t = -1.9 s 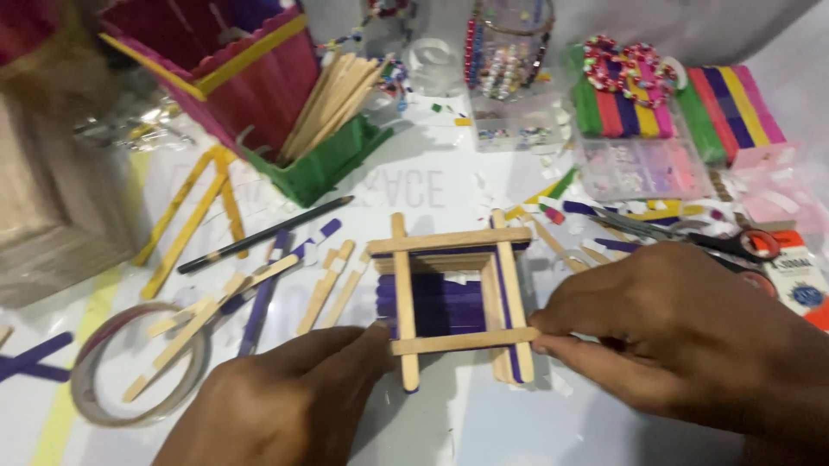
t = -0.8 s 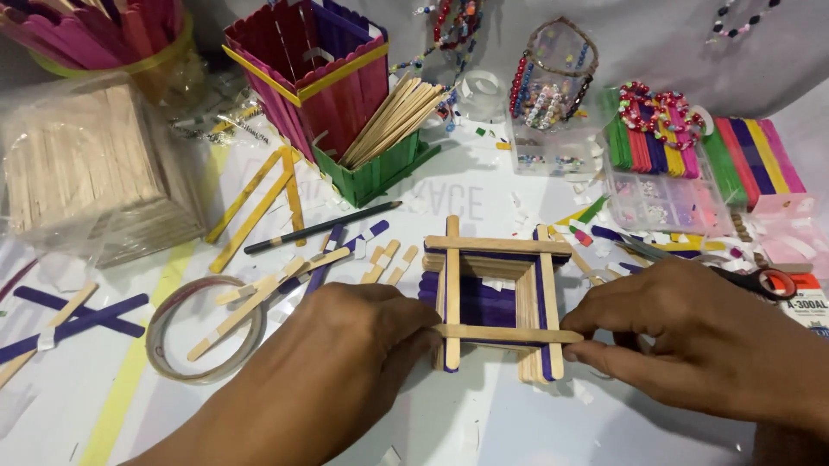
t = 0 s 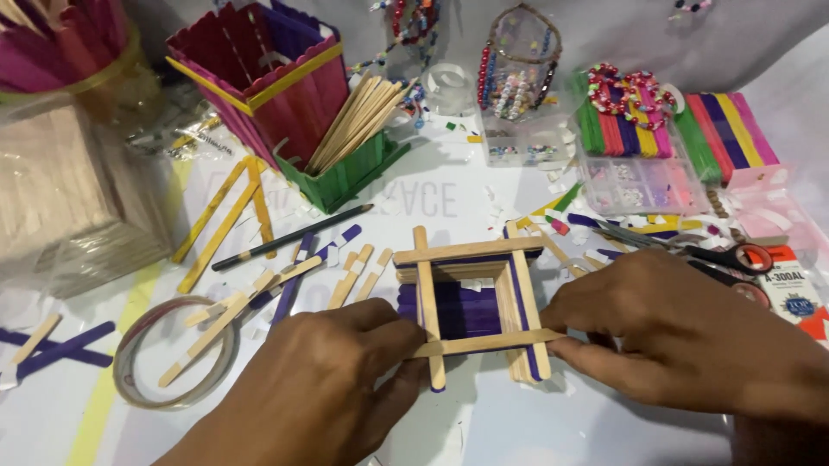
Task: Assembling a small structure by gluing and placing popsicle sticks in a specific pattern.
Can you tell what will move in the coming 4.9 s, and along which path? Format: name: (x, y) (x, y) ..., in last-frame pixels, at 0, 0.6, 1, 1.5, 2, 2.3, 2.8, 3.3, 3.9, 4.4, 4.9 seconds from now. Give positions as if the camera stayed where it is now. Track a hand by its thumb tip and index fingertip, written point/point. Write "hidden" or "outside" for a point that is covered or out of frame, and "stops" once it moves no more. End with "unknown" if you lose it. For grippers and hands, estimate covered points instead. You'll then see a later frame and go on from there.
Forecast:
square popsicle stick box with purple base: (469, 306) (469, 306) (469, 306) (469, 306) (472, 343) (468, 350) stops
plain wooden popsicle stick: (487, 343) (468, 347) (464, 346) (482, 338) (493, 383) (520, 340) stops
left hand: (425, 366)/(418, 360) (411, 359)/(405, 356) (416, 359)/(398, 359) (387, 356)/(387, 362) (370, 360)/(388, 334) (368, 307)/(341, 310) (322, 308)/(288, 303) (343, 283)/(302, 291) (355, 285)/(333, 276) (356, 290)/(338, 268) (344, 257)/(331, 238)
right hand: (549, 342)/(583, 354) (470, 367)/(451, 357) (504, 366)/(467, 347) (560, 235)/(512, 207) (573, 350)/(559, 344) (580, 299)/(557, 266) (538, 310)/(514, 274) (657, 270)/(651, 274) (672, 271)/(681, 284) (679, 266)/(671, 288) (656, 242)/(643, 251)

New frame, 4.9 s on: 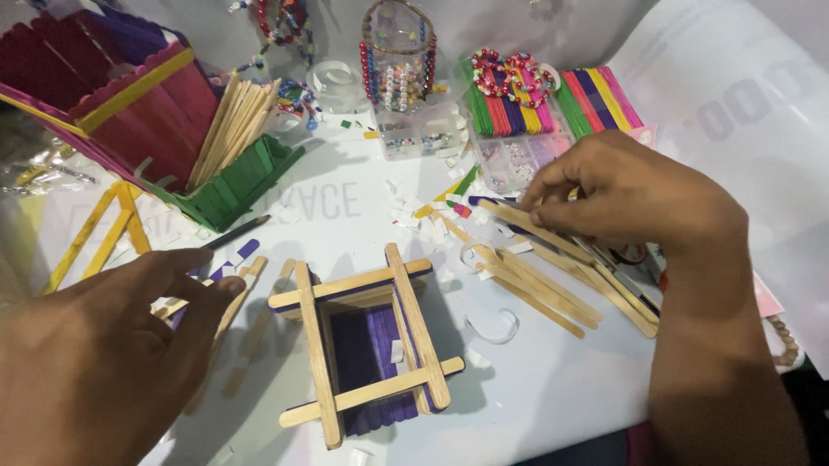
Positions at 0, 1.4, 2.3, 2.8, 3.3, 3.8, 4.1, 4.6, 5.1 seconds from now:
plain wooden popsicle stick: (536, 232) (367, 287) (349, 276) stops
left hand: (222, 278)/(206, 260) (287, 335)/(348, 253) (276, 301)/(246, 326) (251, 317)/(222, 338) (264, 309)/(221, 343) (269, 311)/(266, 326) (271, 307)/(261, 326) (276, 320)/(241, 331) (277, 303)/(226, 337)
right hand: (536, 214)/(530, 223) (401, 293)/(375, 276) (407, 268)/(399, 259) (425, 275)/(406, 255) (409, 277)/(394, 268) (409, 272)/(410, 275) (410, 269)/(409, 273) (447, 282)/(410, 239) (411, 273)/(412, 273)

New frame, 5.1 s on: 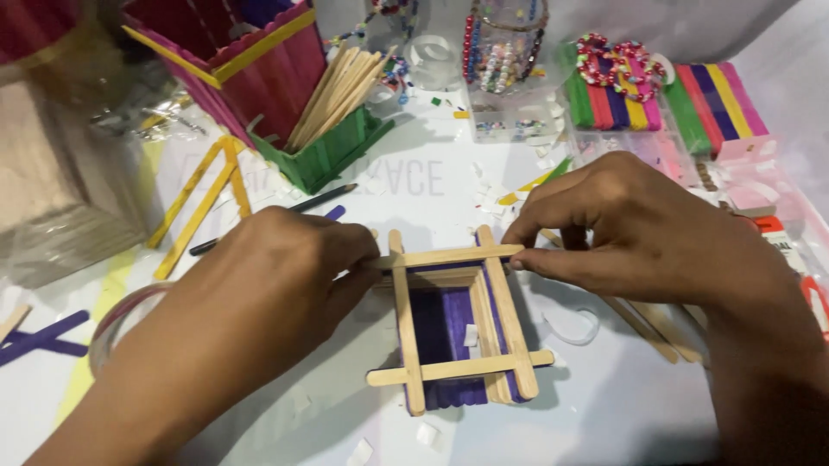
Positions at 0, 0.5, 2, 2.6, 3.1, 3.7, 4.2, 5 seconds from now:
yellowish wooden popsicle stick: hidden hidden (633, 293) (601, 303) (476, 347) (459, 372) (463, 363) (467, 363)
left hand: (372, 269)/(325, 295) (367, 274)/(338, 295) (365, 278)/(362, 277) (399, 297)/(399, 237) (402, 360)/(354, 386) (379, 380)/(311, 402) (347, 381)/(331, 400) (340, 383)/(326, 410)
right hand: (511, 259)/(510, 260) (497, 247)/(483, 217) (676, 324)/(674, 339) (650, 315)/(634, 301) (545, 358)/(527, 320) (530, 389)/(512, 361) (544, 386)/(521, 342) (526, 375)/(528, 359)

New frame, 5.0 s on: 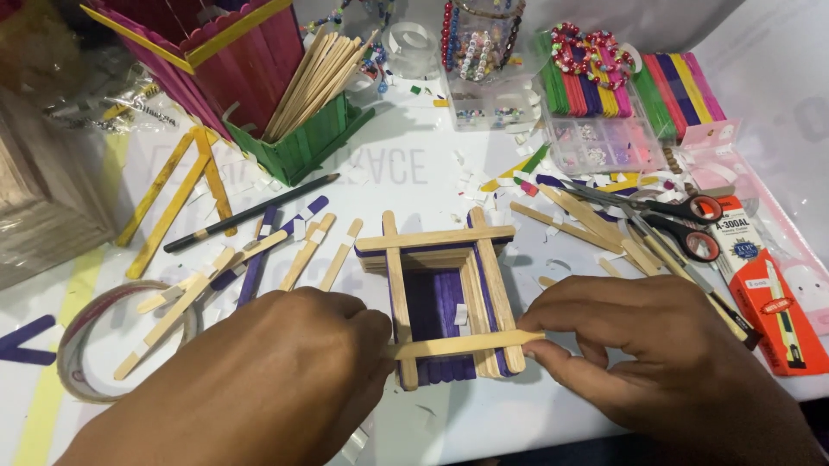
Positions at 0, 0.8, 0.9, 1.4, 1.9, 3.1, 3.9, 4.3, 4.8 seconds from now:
yellowish wooden popsicle stick: (466, 343) (472, 342) (457, 344) (454, 343) (430, 346) (382, 362) (468, 341) (471, 351) (475, 352)
left hand: (340, 372)/(327, 399) (355, 367)/(346, 393) (338, 394)/(327, 367) (349, 348)/(307, 374) (371, 367)/(322, 373) (349, 361)/(338, 362) (341, 368)/(311, 387) (349, 371)/(321, 389) (353, 368)/(327, 393)
right hand: (524, 351)/(526, 335) (529, 346)/(532, 330) (536, 360)/(532, 334) (541, 331)/(522, 322) (440, 383)/(424, 338) (416, 398)/(396, 372) (541, 343)/(541, 321) (542, 351)/(533, 342) (553, 351)/(545, 341)

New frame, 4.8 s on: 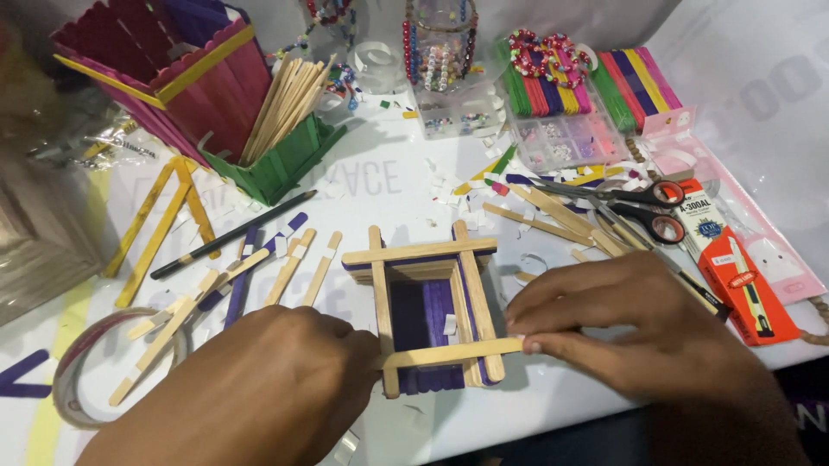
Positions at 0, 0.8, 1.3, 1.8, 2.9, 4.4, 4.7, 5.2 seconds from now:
square popsicle stick box with purple base: (430, 311) (429, 301) (405, 261) (429, 242) (399, 277) (478, 236) (388, 122) (400, 167)
plain wooden popsicle stick: (478, 300) (471, 296) (418, 286) (429, 214) (405, 309) hidden (327, 154) (339, 201)
plain wooden popsicle stick: (420, 250) (425, 238) (443, 225) (469, 179) (449, 269) (442, 296) (419, 199) (440, 240)
yellowish wooden popsicle stick: (451, 352) (435, 339) (356, 278) (360, 216) (340, 270) (510, 192) (371, 54) (380, 126)
left hand: (338, 378)/(314, 403) (355, 350)/(329, 354) (311, 278)/(284, 309) (344, 225)/(312, 252) (371, 291)/(299, 319) (431, 274)/(395, 263) (379, 223)/(349, 149) (408, 282)/(383, 197)
right hand: (523, 345)/(515, 336) (515, 250)/(469, 195) (478, 259)/(465, 250) (514, 209)/(498, 188) (473, 255)/(452, 202) (599, 193)/(561, 96) (531, 253)/(480, 125) (511, 269)/(460, 161)

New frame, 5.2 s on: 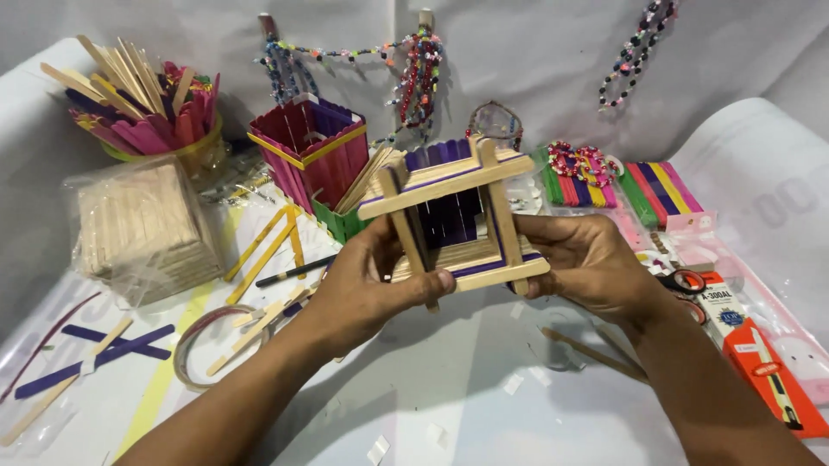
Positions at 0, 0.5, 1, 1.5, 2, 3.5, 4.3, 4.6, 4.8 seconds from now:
square popsicle stick box with purple base: (453, 220) (466, 231) (452, 279) (456, 285) (462, 283) (456, 294) (436, 211) stops
plain wooden popsicle stick: (409, 236) (428, 272) (435, 332) (439, 339) (446, 341) (432, 352) hidden hidden hidden
plain wooden popsicle stick: (477, 278) (510, 283) (503, 304) (503, 314) (510, 311) (504, 332) hidden hidden hidden
yellowish wooden popsicle stick: (446, 188) (448, 214) (414, 276) (412, 280) (419, 287) (420, 289) (456, 210) hidden hidden
left hand: (453, 281)/(441, 232) (456, 313)/(452, 237) (438, 283)/(429, 229) (440, 269)/(422, 231) (445, 282)/(426, 201) (448, 294)/(440, 216) (456, 274)/(395, 196) (452, 269)/(387, 195) (417, 257)/(401, 217)
right hand: (527, 297)/(497, 221) (535, 283)/(506, 206) (525, 286)/(487, 211) (504, 322)/(480, 238) (544, 301)/(499, 217) (547, 309)/(496, 223) (506, 299)/(509, 278) (526, 313)/(489, 313) (674, 305)/(605, 263)

